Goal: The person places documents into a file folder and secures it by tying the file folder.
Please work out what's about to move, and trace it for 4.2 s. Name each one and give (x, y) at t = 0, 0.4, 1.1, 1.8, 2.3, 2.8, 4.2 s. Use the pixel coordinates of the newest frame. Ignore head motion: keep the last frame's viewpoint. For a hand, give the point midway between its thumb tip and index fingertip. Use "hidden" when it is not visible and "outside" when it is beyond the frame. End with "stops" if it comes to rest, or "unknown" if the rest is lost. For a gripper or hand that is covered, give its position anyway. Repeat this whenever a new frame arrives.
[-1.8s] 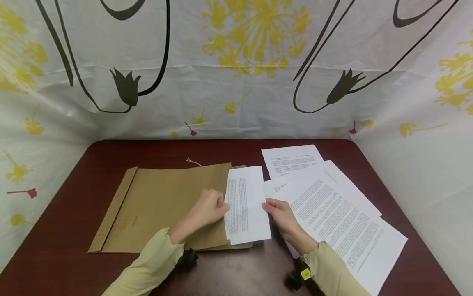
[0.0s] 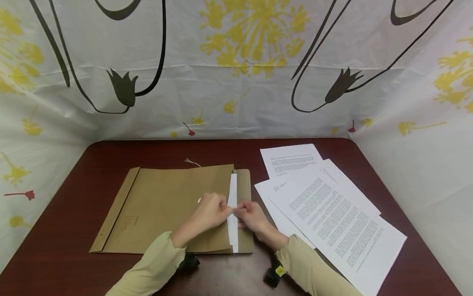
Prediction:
left hand: (227, 211) (226, 211) (227, 210) (237, 216) (267, 191) (283, 193) unknown
right hand: (239, 212) (232, 210) (227, 211) (281, 222) (344, 237) (383, 255) unknown

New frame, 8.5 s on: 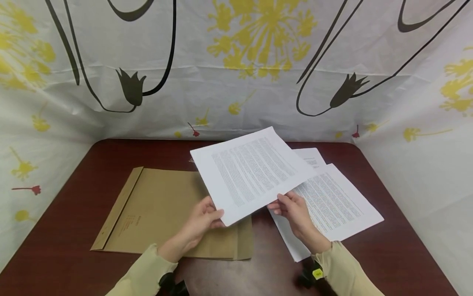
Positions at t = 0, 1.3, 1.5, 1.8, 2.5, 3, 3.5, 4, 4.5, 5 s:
printed white sheet: (251, 170) (259, 188) (258, 194) (255, 196) (252, 197) (250, 189) (241, 176) (238, 169) (240, 172) (246, 179)
left hand: (227, 210) (215, 198) (219, 198) (219, 199) (216, 204) (214, 202) (212, 198) (215, 195) (226, 207) (222, 204)
right hand: (280, 195) (300, 194) (299, 195) (297, 195) (295, 195) (294, 193) (282, 210) (278, 209) (280, 205) (296, 198)

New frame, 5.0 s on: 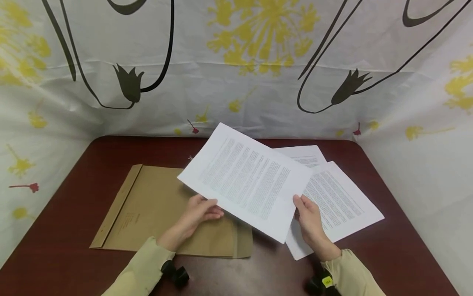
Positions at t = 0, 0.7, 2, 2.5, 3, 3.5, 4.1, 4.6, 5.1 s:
printed white sheet: (245, 178) (260, 189) (300, 212) (292, 213) (278, 208) (263, 211) (251, 212) (247, 211) (244, 206)
left hand: (222, 203) (213, 213) (233, 219) (226, 213) (223, 211) stops
right hand: (297, 196) (318, 186) (355, 212) (345, 210) (323, 202) (306, 205) (281, 206) (273, 206) (267, 200)

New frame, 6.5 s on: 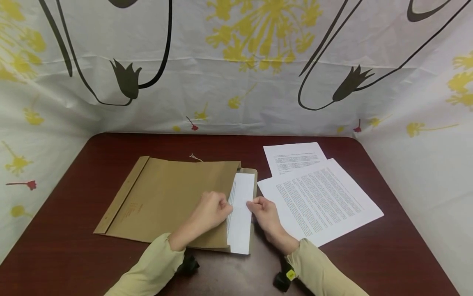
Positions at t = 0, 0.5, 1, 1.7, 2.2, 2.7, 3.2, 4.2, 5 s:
printed white sheet: (321, 198) (321, 198) (321, 198) (321, 198) (321, 198) (321, 198) (321, 198) (322, 201) (297, 190)
left hand: (227, 210) (228, 211) (231, 211) (232, 213) (240, 208) (263, 181) (270, 185) (275, 186) (252, 196)
right hand: (252, 205) (241, 203) (235, 207) (246, 212) (298, 228) (336, 242) (349, 241) (336, 239) (328, 220)

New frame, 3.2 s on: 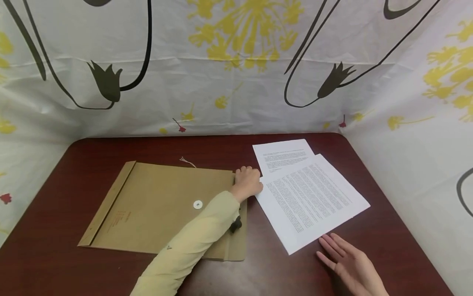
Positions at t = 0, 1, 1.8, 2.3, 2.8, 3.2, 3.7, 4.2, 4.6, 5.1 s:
printed white sheet: (310, 195) (311, 197) (287, 187) (266, 182) (249, 181) (243, 181) (238, 181) (232, 190) (230, 195) (220, 181)
left hand: (261, 183) (266, 184) (243, 196) (224, 205) (209, 217) (204, 223) (201, 225) (200, 199) (197, 188) (195, 188)
right hand: (339, 234) (327, 233) (318, 215) (303, 204) (289, 202) (284, 200) (280, 199) (278, 203) stops

